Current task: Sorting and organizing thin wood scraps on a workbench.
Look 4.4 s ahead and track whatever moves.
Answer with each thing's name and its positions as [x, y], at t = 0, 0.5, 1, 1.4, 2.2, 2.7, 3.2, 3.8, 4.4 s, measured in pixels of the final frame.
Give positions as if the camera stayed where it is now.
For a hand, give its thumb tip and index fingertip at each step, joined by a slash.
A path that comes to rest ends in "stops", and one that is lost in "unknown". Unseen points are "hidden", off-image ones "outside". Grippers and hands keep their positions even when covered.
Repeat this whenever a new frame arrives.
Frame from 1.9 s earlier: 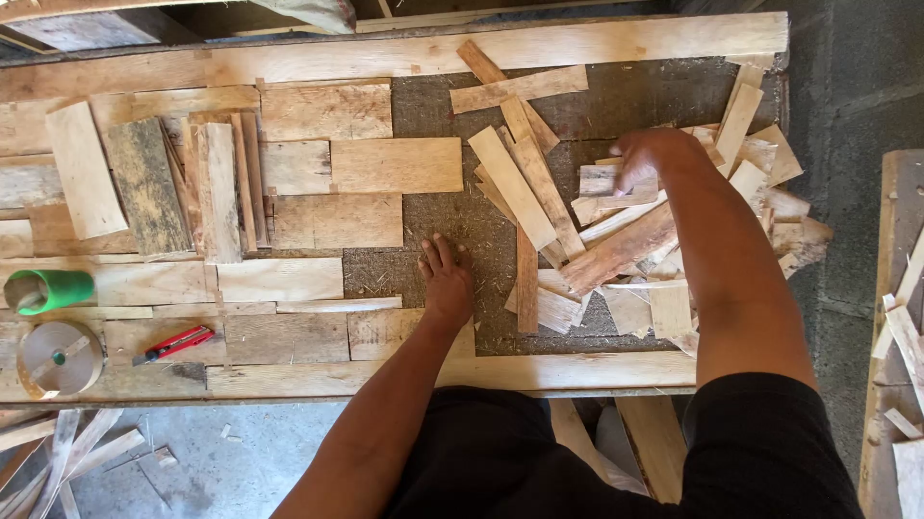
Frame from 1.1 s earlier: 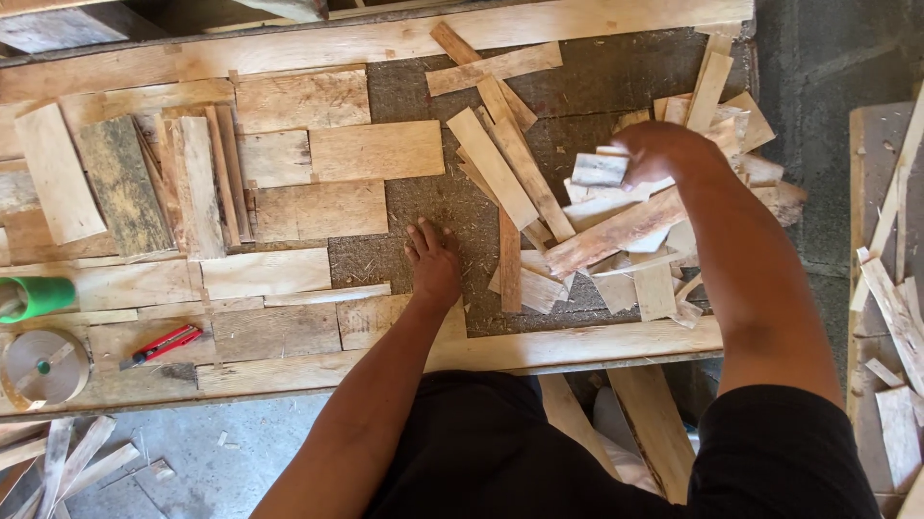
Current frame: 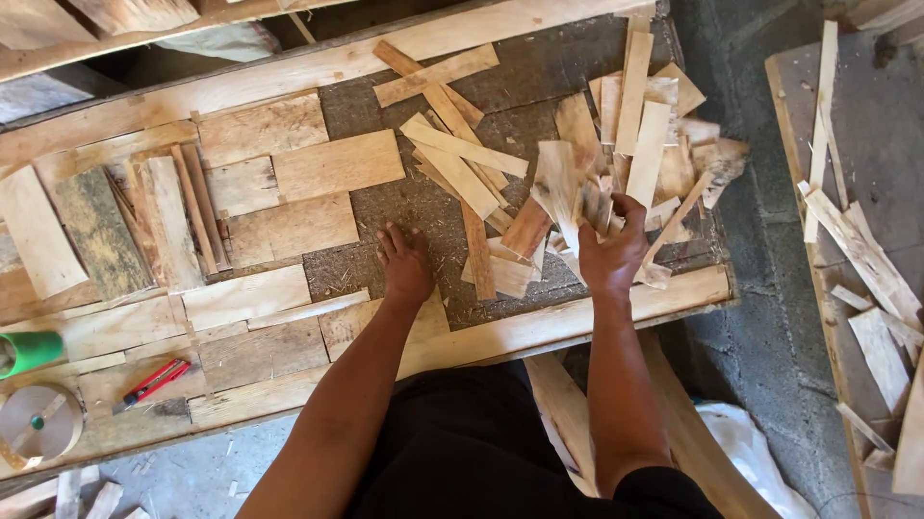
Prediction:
bunch of mixed wood scraps: [580, 199] [775, 206] [880, 170] [843, 150] stops
short pale wood slat: [650, 151] [650, 151] [650, 151] [650, 151] [644, 82] [632, 96] [600, 146] [529, 169] [483, 187]
long tan wood strip: [632, 91] [632, 91] [632, 91] [632, 91] [632, 91] [639, 65] [578, 122] [478, 160] [478, 160]
left hand: [424, 264]/[413, 228] [433, 275]/[414, 227] [434, 276]/[415, 228] [437, 277]/[417, 229] [437, 278]/[419, 233] [430, 276]/[418, 236] [427, 276]/[416, 236] stops
right hand: [586, 220]/[615, 199] [764, 230]/[787, 226] [897, 194]/[889, 168] [830, 192]/[858, 196] [622, 121]/[676, 99] [629, 137]/[665, 123] [595, 193]/[609, 176] [522, 211]/[533, 203] [476, 231]/[516, 188]

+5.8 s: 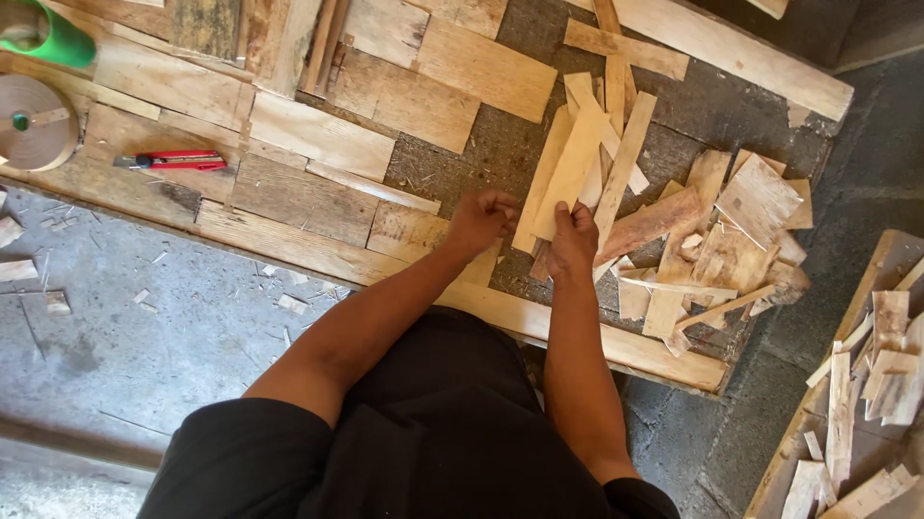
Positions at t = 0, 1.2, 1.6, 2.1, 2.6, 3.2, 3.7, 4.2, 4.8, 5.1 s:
short pale wood slat: [570, 170] [571, 192] [567, 186] [593, 190] [571, 174] [511, 181] [571, 225] stops
long tan wood strip: [624, 170] [624, 170] [624, 170] [624, 170] [624, 170] [653, 168] [639, 142] [497, 93] [311, 39] [380, 66]
wide pale wood slat: [543, 176] [290, 16] [289, 17] [310, 24] stops
left hand: [512, 214]/[518, 207] [295, 47]/[288, 38] [294, 46]/[292, 39] [291, 49]/[275, 41] [471, 178]/[474, 176] [504, 214]/[501, 218] [559, 241]/[552, 239] [482, 147]/[477, 139] [304, 53]/[295, 48] [372, 89]/[372, 81]
right hand: [559, 203]/[557, 200] [559, 225]/[560, 220] [555, 221]/[557, 217] [582, 223]/[585, 215] [567, 216]/[566, 207] [617, 228]/[649, 213] [618, 207]/[619, 201] [599, 200]/[604, 194] [597, 208]/[602, 202] [592, 196]/[620, 183]

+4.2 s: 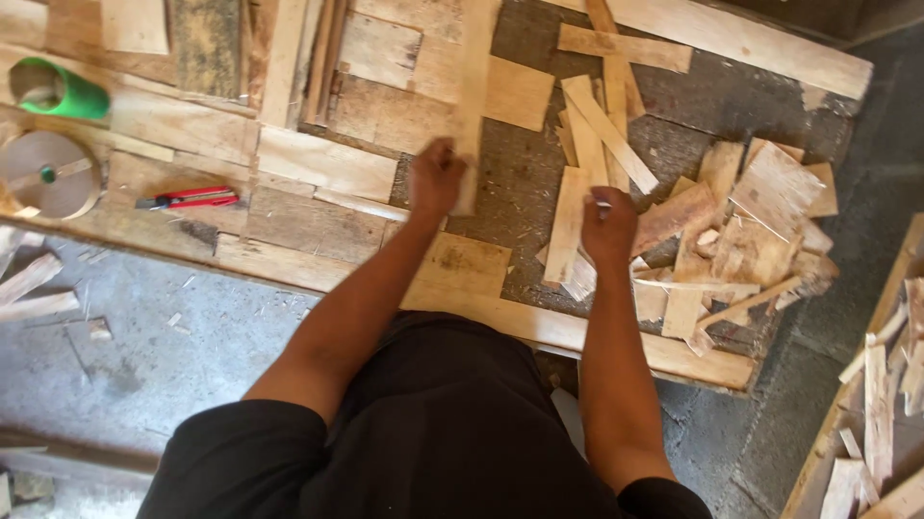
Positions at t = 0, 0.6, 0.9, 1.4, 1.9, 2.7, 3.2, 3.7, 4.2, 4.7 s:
narrow pale wood strip: [609, 136] [609, 136] [609, 136] [609, 136] [607, 145] [679, 120] stops
long tan wood strip: [474, 101] [288, 65] [357, 86] [511, 167] [517, 183] [545, 180] [545, 178] [543, 166] [546, 159] [515, 147]
smooth tan wood slat: [589, 151] [589, 151] [589, 151] [589, 151] [589, 151] [622, 187] [573, 193] [563, 186] [550, 187] [527, 172]
left hand: [464, 156]/[459, 148] [282, 80]/[272, 75] [350, 108]/[350, 100] [496, 203]/[495, 201] [516, 223]/[509, 219] [532, 224]/[532, 209] [525, 221]/[531, 206] [524, 215]/[527, 201] [528, 213]/[527, 205] [517, 209]/[511, 200]
right hand: [588, 197]/[593, 190] [587, 204]/[592, 198] [581, 193]/[608, 177] [582, 194]/[619, 187] [603, 208]/[618, 199] [601, 245]/[601, 242] [556, 253]/[556, 248] [550, 247]/[551, 243] [541, 248]/[544, 245] [599, 190]/[611, 177]

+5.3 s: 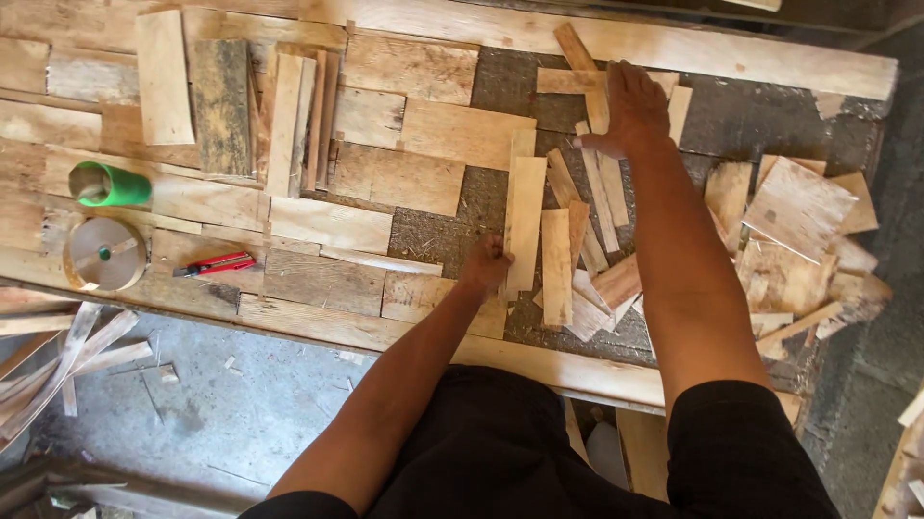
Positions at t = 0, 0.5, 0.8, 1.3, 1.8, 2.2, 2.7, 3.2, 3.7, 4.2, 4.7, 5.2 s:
narrow pale wood strip: [676, 123] [676, 123] [676, 123] [676, 123] [676, 123] [676, 123] [655, 183] [770, 199] [594, 193] hidden hidden hidden
long tan wood strip: [515, 195] [519, 197] [516, 201] [517, 202] [515, 208] [515, 213] [548, 210] [570, 222] [577, 215] [583, 207] stops
smooth tan wood slat: [525, 221] [527, 222] [525, 225] [526, 225] [524, 226] [524, 232] [551, 233] [566, 236] [573, 228] [580, 221] stops
mottled tan wood strip: [599, 82] [586, 112] [579, 124] [649, 75] [582, 173] [588, 174] [648, 185] [770, 181] [632, 212] [490, 243] [495, 241] [408, 222]
orange-brown wood strip: [585, 65] [585, 68] [562, 97] [661, 61] [580, 161] [583, 162] [643, 173] [804, 175] [669, 212] [498, 243] [504, 243] [415, 221]
left hand: [513, 256]/[509, 248] [513, 258]/[508, 249] [512, 259]/[507, 249] [514, 260]/[508, 252] [511, 262]/[506, 254] [512, 265]/[505, 257] [528, 266]/[520, 257] [554, 277]/[548, 260] [601, 279]/[574, 210] [521, 255]/[494, 231] [520, 254]/[496, 229] [390, 167]/[411, 190]
right hand: [585, 139]/[617, 62] [600, 127]/[613, 94] [591, 140]/[608, 123] [642, 93]/[646, 79] [581, 213]/[611, 192] [600, 213]/[623, 197] [633, 224]/[680, 203] [710, 216]/[714, 219] [581, 244]/[583, 229] [492, 236]/[489, 218] [506, 225]/[497, 201] [455, 275]/[456, 251]

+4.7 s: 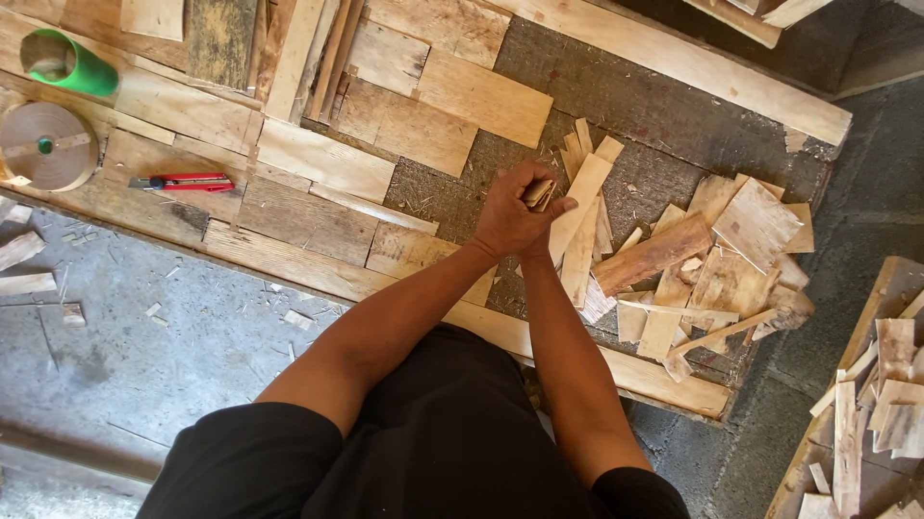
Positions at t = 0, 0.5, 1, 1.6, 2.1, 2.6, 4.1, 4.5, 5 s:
mottled tan wood strip: [539, 193] [464, 155] [427, 141] [307, 17] [311, 15] [324, 34] stops
orange-brown wood strip: [543, 198] [467, 157] [430, 143] [313, 20] [320, 20] hidden hidden hidden hidden
bunch of wide wood offcuts: [722, 267] [722, 267] [722, 267] [722, 267] [722, 267] [722, 267] [752, 266] [746, 248] [743, 256]
left hand: [571, 203]/[552, 177] [464, 94]/[473, 125] [429, 157]/[434, 156] [299, 22]/outside [313, 38]/[281, 5] [391, 130]/[349, 94] [654, 297]/[668, 275] [643, 297]/[661, 269] [637, 299]/[657, 262]
right hand: [534, 188]/[525, 166] [486, 221]/[488, 200] [448, 211]/[448, 207] [491, 263]/[495, 255] [537, 284]/[545, 274] [690, 325]/[733, 327] [774, 296]/[784, 292] [786, 243]/[824, 237] [780, 266]/[795, 256]

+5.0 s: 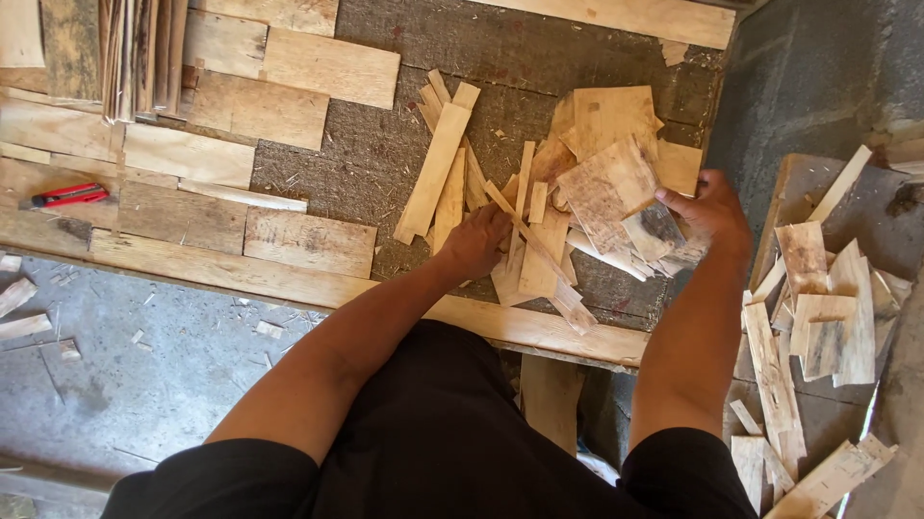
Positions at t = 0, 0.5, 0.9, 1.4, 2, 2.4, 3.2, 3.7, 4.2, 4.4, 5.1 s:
bunch of wide wood offcuts: [606, 187] [599, 186] [584, 178] [575, 171] [567, 170] [561, 162] [624, 160] [752, 260] [846, 337] [856, 328] [864, 314]
left hand: [497, 257]/[507, 213] [498, 256]/[507, 210] [503, 252]/[507, 212] [507, 233]/[498, 188] [523, 216]/[519, 201] [532, 215]/[527, 195] [484, 195]/[490, 214] [486, 201]/[492, 216] [488, 206]/[492, 222] [487, 205]/[490, 222] [498, 219]/[493, 224]
right hand: [659, 191]/[689, 178] [635, 194]/[680, 187] [611, 192]/[650, 187] [603, 184]/[658, 172] [596, 187]/[622, 180] [571, 197]/[596, 182] [631, 219]/[659, 190] [757, 319]/[793, 284] [855, 387]/[879, 370] [861, 383]/[893, 382] [831, 364]/[853, 361]

